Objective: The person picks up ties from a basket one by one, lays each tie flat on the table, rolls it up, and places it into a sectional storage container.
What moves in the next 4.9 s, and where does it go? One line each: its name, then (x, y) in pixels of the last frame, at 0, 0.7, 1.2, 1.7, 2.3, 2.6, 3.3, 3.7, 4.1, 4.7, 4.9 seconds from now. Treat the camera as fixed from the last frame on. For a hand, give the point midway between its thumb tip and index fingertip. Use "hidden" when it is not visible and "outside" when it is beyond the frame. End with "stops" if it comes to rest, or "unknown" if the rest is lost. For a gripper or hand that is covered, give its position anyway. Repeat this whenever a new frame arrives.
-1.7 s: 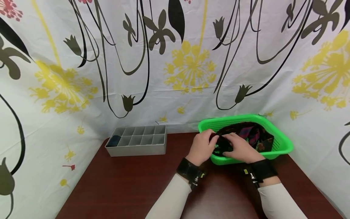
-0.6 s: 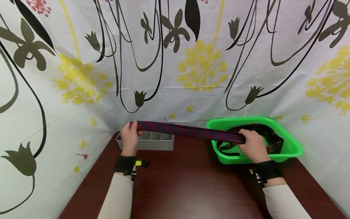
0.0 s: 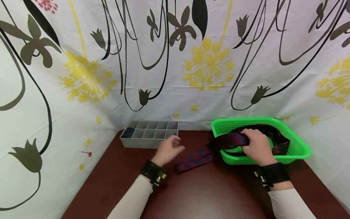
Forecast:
red and navy striped tie: (211, 150) (216, 136) (207, 143) (187, 181) (198, 180) (199, 180) (198, 179) (200, 178) (201, 177) (205, 178) (205, 178)
left hand: (181, 144) (163, 147) (136, 152) (123, 164) (122, 162) (122, 164) (125, 167) stops
right hand: (245, 140) (267, 131) (279, 138) (252, 176) (279, 180) (281, 185) (281, 190) (281, 184) (287, 179) (294, 182) (293, 181)

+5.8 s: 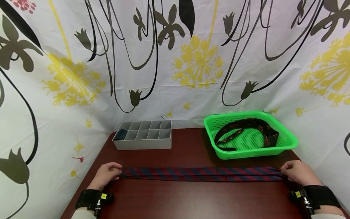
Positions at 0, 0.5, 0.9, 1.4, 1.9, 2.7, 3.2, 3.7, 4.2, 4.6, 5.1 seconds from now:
red and navy striped tie: (202, 175) (204, 175) (205, 175) (206, 175) (207, 174) (208, 174) (210, 174) (214, 174) (215, 174) stops
left hand: (122, 171) (126, 173) (127, 173) (127, 172) (128, 173) (128, 174) (132, 167) (141, 173) (143, 175) (140, 174) (147, 172)

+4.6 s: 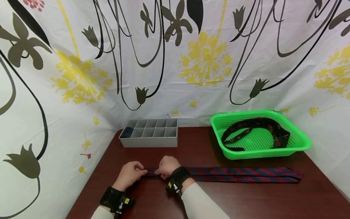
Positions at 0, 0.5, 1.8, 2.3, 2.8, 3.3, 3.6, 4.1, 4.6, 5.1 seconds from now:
red and navy striped tie: (221, 175) (224, 174) (227, 174) (230, 174) (234, 175) (235, 174) (234, 174) (238, 175) (247, 175) (244, 175)
left hand: (146, 172) (153, 170) (160, 170) (165, 168) (174, 172) (172, 170) (170, 170) (184, 168) (191, 171) (192, 171)
right hand: (159, 175) (161, 175) (173, 175) (174, 174) (182, 173) (184, 174) (185, 175) (191, 174) (198, 174) (197, 175)

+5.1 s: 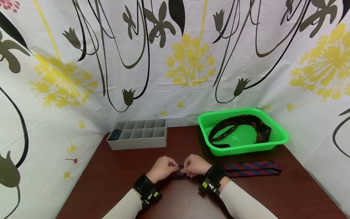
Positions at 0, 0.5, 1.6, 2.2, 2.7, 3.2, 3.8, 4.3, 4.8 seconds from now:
red and navy striped tie: (230, 170) (230, 169) (232, 170) (230, 170) (229, 170) (224, 171) (180, 171) (181, 170) (182, 169)
left hand: (180, 169) (173, 169) (183, 169) (183, 169) (181, 173) stops

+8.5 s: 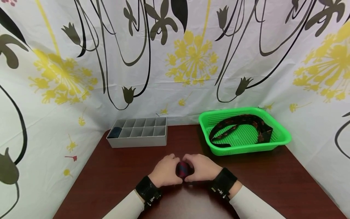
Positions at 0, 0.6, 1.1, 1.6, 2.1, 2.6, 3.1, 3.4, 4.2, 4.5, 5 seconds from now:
red and navy striped tie: (184, 170) (184, 167) (184, 168) (185, 169) (185, 169) (184, 169) (185, 164) (183, 163) (138, 131) (125, 129) (121, 129)
left hand: (183, 174) (182, 172) (184, 175) (183, 175) (184, 175) (184, 174) (182, 161) (183, 162) (136, 131) (121, 128) (117, 128)
right hand: (187, 174) (186, 173) (187, 175) (189, 176) (190, 175) (189, 175) (189, 172) (188, 169) (188, 159) (188, 160) (178, 155)

